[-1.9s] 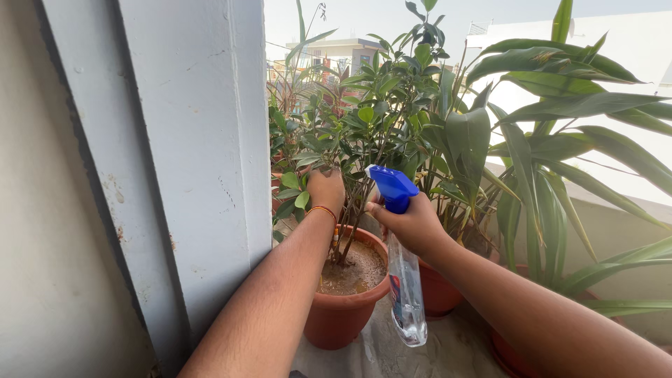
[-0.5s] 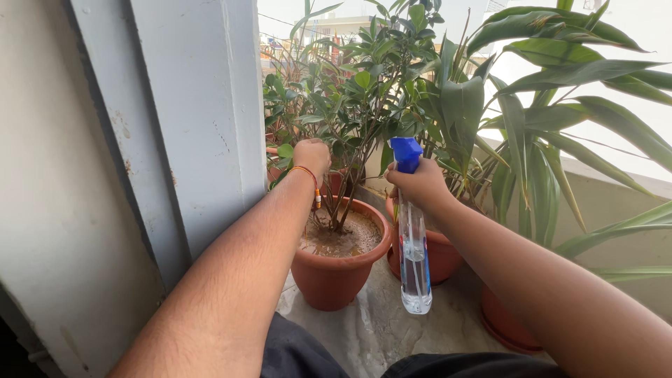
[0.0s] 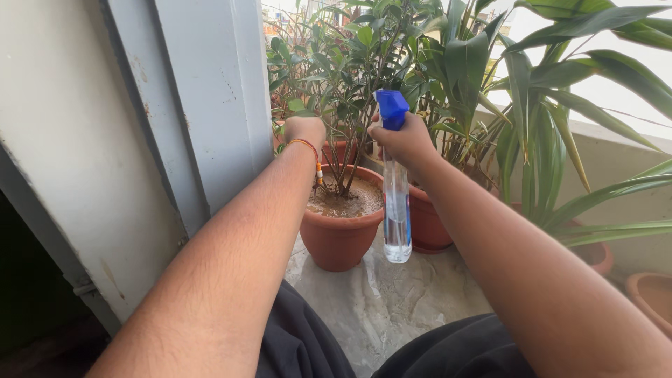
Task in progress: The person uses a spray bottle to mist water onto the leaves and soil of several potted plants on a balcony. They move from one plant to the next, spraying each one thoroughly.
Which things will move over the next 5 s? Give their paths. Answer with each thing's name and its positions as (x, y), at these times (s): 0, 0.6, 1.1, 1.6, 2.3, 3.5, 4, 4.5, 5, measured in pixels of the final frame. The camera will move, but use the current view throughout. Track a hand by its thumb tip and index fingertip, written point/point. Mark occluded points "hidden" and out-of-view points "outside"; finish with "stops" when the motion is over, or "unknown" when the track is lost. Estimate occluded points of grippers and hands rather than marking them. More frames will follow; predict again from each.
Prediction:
clear spray bottle with blue trigger head: (395, 178) (371, 191) (371, 186) (372, 196) (381, 211) (386, 206) (396, 199) (400, 192) (404, 189)
left hand: (315, 120)/(296, 117) (316, 144)/(303, 131) (339, 127)/(326, 113) (343, 135)/(323, 123) (328, 190)/(319, 175) (338, 187)/(335, 179) (365, 124)/(356, 132) (359, 133)/(357, 138) (358, 135)/(357, 142)
right hand: (370, 132)/(375, 124) (353, 152)/(357, 146) (360, 153)/(363, 148) (360, 164)/(363, 157) (374, 188)/(376, 179) (377, 194)/(379, 185) (385, 188)/(387, 177) (389, 183)/(393, 172) (390, 182)/(397, 168)

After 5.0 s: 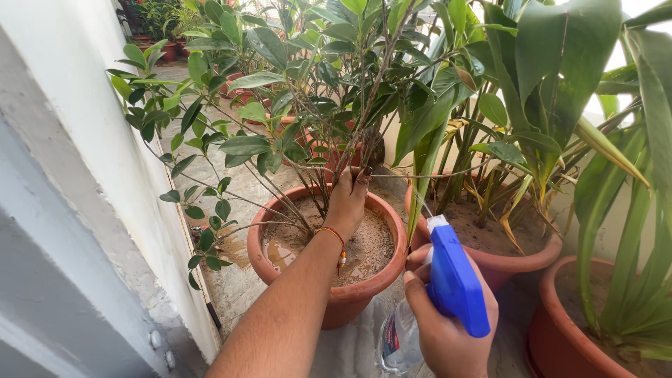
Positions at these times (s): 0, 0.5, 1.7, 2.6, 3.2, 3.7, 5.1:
clear spray bottle with blue trigger head: (433, 299) (423, 299) (425, 309) (400, 298) (377, 293) (376, 298) (362, 304)
left hand: (366, 172)/(364, 179) (365, 176)/(368, 185) (347, 156)/(336, 148) (320, 165)/(302, 169) (318, 164)/(331, 183) (311, 211)/(313, 202) (276, 185)/(278, 177)
right hand: (408, 279)/(421, 256) (397, 279)/(407, 261) (396, 285)/(411, 261) (376, 287)/(380, 274) (359, 291)/(363, 276) (353, 292)/(356, 282) (334, 297)/(344, 295)

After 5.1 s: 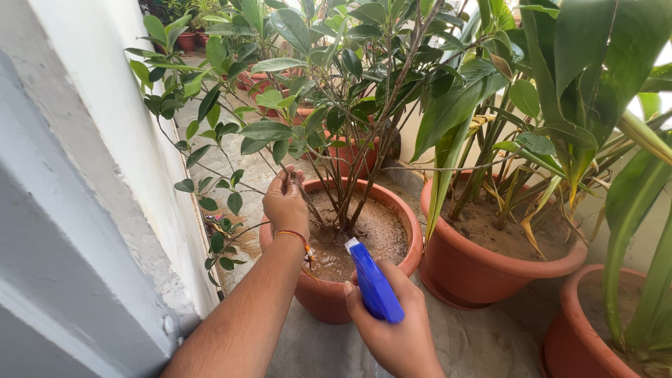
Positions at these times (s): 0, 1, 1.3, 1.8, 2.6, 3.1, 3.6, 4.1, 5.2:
clear spray bottle with blue trigger head: (378, 299) (382, 309) (377, 308) (383, 328) (364, 314) (364, 321) (357, 326) (360, 325) (362, 328)
left hand: (291, 175)/(294, 167) (353, 225)/(354, 241) (350, 222)/(365, 247) (389, 284)/(383, 265) (349, 230)/(355, 237) (342, 232)/(336, 215) (338, 234)/(339, 223) (338, 232)/(341, 227) (330, 231)/(330, 226)
right hand: (350, 290)/(360, 289) (368, 276)/(371, 263) (365, 275)/(368, 266) (368, 277)/(390, 260) (359, 283)/(369, 254) (349, 279)/(363, 254) (350, 280)/(358, 267) (354, 288)/(361, 274) (363, 287)/(371, 274)

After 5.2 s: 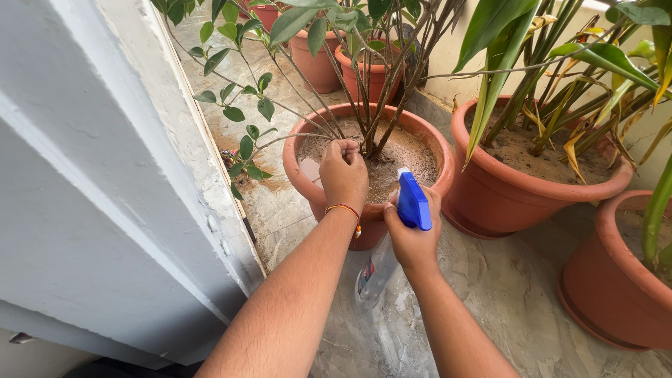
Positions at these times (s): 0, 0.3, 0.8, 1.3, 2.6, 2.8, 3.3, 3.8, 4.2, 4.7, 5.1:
clear spray bottle with blue trigger head: (388, 247) (398, 250) (401, 239) (379, 235) (366, 229) stops
left hand: (353, 154)/(353, 149) (360, 154)/(363, 148) (420, 238)/(430, 200) (399, 158)/(399, 171) (369, 156)/(372, 163) (372, 157)/(376, 164) stops
right hand: (390, 208)/(399, 195) (396, 211)/(403, 200) (392, 188)/(403, 183) (392, 195)/(396, 177) (385, 198)/(382, 185) (383, 199)/(381, 186) (382, 201)/(381, 186) stops

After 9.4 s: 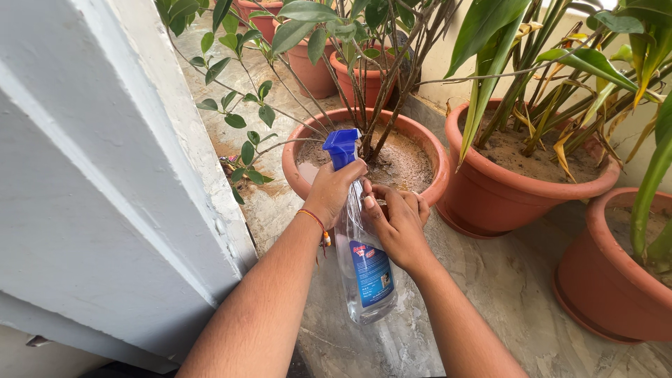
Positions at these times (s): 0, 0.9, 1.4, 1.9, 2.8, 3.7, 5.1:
clear spray bottle with blue trigger head: (358, 229) (360, 229) (361, 228) (362, 229) (358, 229) (356, 232) (401, 220)
left hand: (364, 163)/(368, 170) (361, 159)/(365, 163) (361, 161)/(365, 165) (361, 162)/(364, 167) (368, 166)/(369, 172) (368, 152)/(371, 162) (345, 100)/(333, 95)
right hand: (368, 201)/(371, 188) (369, 201)/(371, 187) (369, 200)/(372, 187) (369, 201)/(371, 187) (369, 202)/(371, 186) (337, 209)/(368, 154) (374, 188)/(380, 163)

